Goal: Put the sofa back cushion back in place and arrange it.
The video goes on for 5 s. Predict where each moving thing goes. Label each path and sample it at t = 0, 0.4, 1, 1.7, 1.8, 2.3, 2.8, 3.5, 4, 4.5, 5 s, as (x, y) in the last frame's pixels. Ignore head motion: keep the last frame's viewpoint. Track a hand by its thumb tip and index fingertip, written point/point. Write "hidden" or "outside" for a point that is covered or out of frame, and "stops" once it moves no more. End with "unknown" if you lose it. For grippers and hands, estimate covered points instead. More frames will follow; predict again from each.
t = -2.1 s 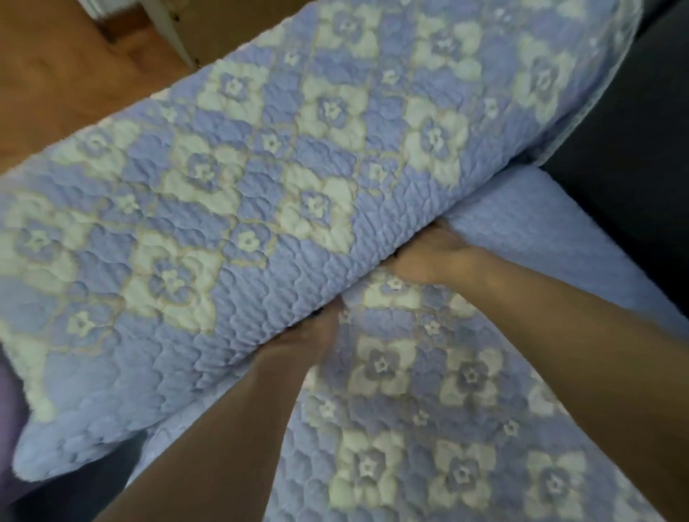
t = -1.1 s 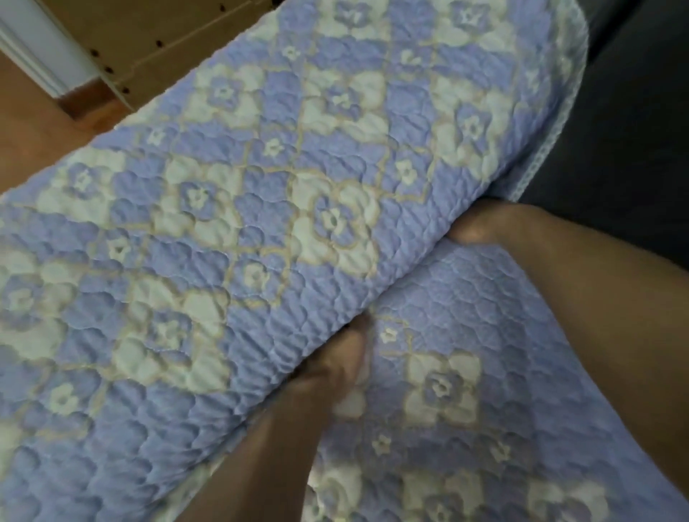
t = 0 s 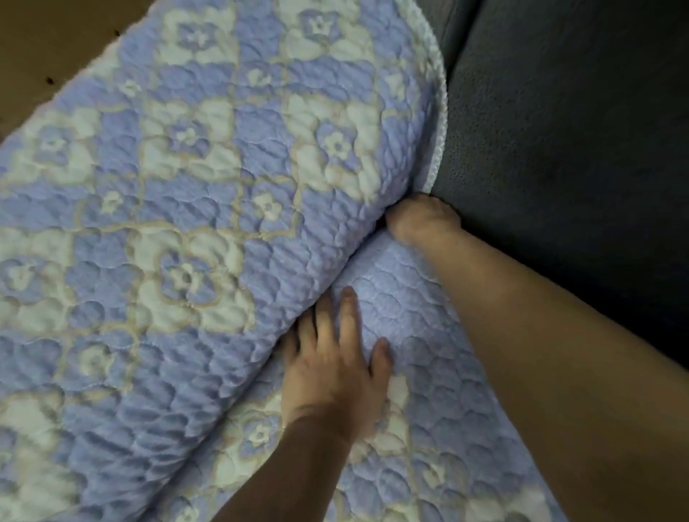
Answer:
small lavender floral quilted cover: (162, 237) (172, 221) outside outside outside (72, 266) (194, 198) (203, 157) (209, 166) (209, 144) (217, 177)
left hand: (381, 340)/(340, 292) (381, 340)/(342, 292) outside outside outside outside outside outside outside/(301, 9) outside outside/(245, 11)
right hand: (394, 208)/(401, 211) (396, 168)/(393, 142) (82, 390)/(130, 285) outside outside (80, 262)/(159, 207) (362, 41)/(384, 62) outside/(383, 16) (354, 29)/(362, 41) outside/(332, 34) outside/(349, 32)

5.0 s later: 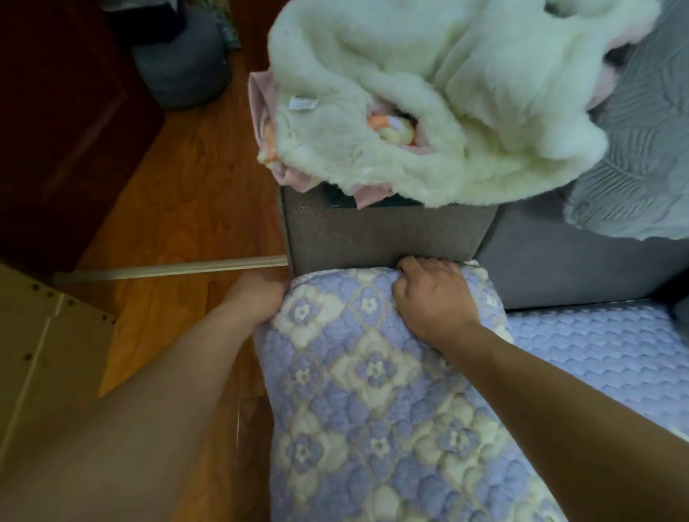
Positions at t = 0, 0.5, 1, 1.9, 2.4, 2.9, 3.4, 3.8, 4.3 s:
small lavender floral quilted cover: (393, 430) (392, 430) (405, 425) (401, 450) outside outside outside outside outside
left hand: (284, 282)/(286, 295) (349, 292)/(338, 272) (355, 277)/(342, 287) (284, 285)/(290, 280) (274, 307)/(263, 285) outside outside outside outside
right hand: (403, 275)/(405, 277) (402, 275)/(404, 282) (472, 264)/(469, 277) (454, 281)/(457, 290) (414, 351)/(429, 317) outside outside outside outside

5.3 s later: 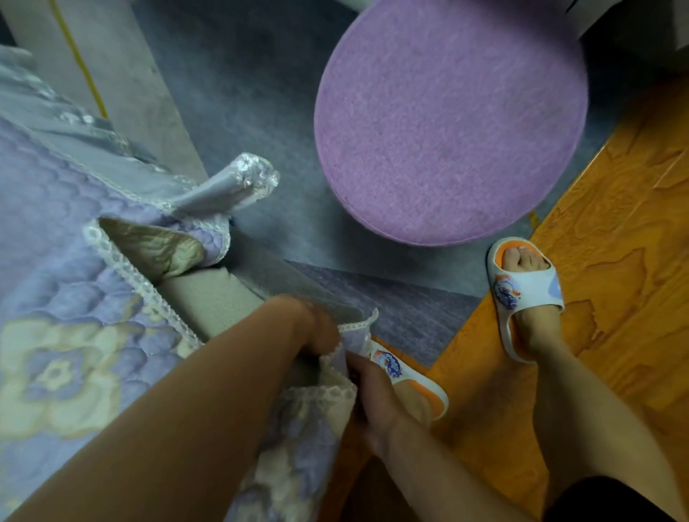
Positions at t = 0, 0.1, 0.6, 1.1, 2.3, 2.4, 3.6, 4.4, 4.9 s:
small lavender floral quilted cover: (86, 371) (82, 372) (72, 380) (79, 428) outside outside outside outside outside
left hand: (338, 345)/(322, 339) (333, 342)/(318, 339) (335, 344)/(318, 335) (299, 316)/(291, 315) (109, 368)/(69, 320) (14, 419)/outside (23, 424)/outside (145, 319)/(151, 328) unknown
right hand: (337, 350)/(319, 357) (334, 344)/(317, 356) (330, 347)/(314, 355) (353, 373)/(342, 362) (341, 339)/(335, 333) (322, 295)/(306, 278) (114, 284)/(131, 332) (223, 403)/(203, 398) (259, 373)/(280, 410)

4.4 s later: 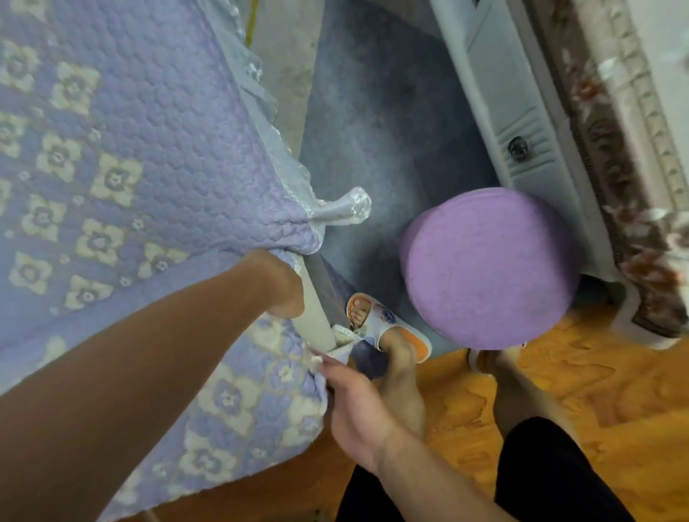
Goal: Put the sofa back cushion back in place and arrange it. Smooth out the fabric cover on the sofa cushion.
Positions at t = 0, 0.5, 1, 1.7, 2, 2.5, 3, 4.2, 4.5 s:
small lavender floral quilted cover: (199, 414) (197, 406) (188, 413) (108, 374) (35, 426) (138, 399) stops
right hand: (318, 372)/(300, 359) (317, 354)/(311, 377) (312, 346)/(285, 358) (315, 375)/(305, 386) (321, 373)/(320, 374) (194, 179)/(211, 192) outside outside outside

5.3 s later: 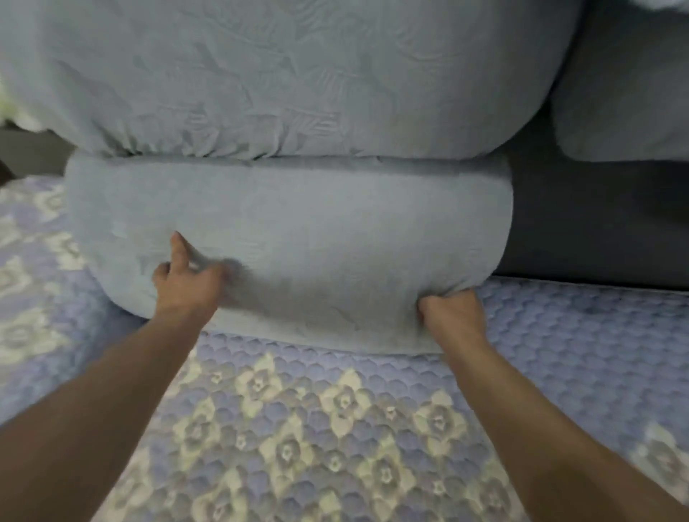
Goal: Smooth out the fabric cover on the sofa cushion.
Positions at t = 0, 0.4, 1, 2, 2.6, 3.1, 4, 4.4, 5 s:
gray back cushion: (296, 248) (257, 245) outside stops
left hand: (222, 262)/(175, 236) (251, 248)/(192, 224) outside unknown
right hand: (422, 305)/(428, 292) (413, 261)/(485, 236) outside unknown

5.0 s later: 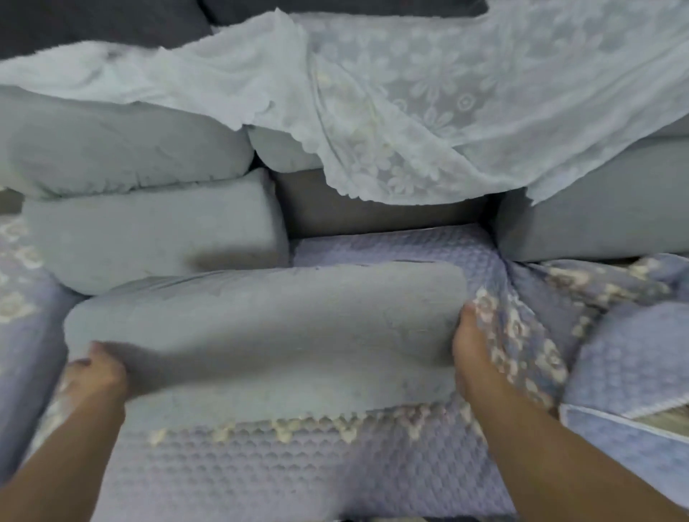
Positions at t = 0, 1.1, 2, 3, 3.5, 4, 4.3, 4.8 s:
gray back cushion: (274, 344) (362, 258) (362, 258) (362, 258) (362, 258) hidden hidden hidden
long lavender floral quilted cover: (312, 457) (427, 309) (431, 307) (425, 303) (446, 321) (456, 331) stops
lavender quilted cover with beige backing: (624, 366) (624, 366) (624, 366) (624, 366) (624, 366) (624, 366) (624, 366) outside
left hand: (120, 349)/(113, 364) (393, 242)/(385, 227) (402, 243)/(391, 245) (389, 238)/(377, 242) (468, 260)/(453, 243) (543, 387)/(533, 383) (649, 503)/(626, 444) outside
right hand: (461, 307)/(459, 313) (454, 231)/(453, 223) (460, 236)/(464, 225) (453, 236)/(459, 232) (485, 273)/(497, 262) (633, 442)/(642, 431) outside outside

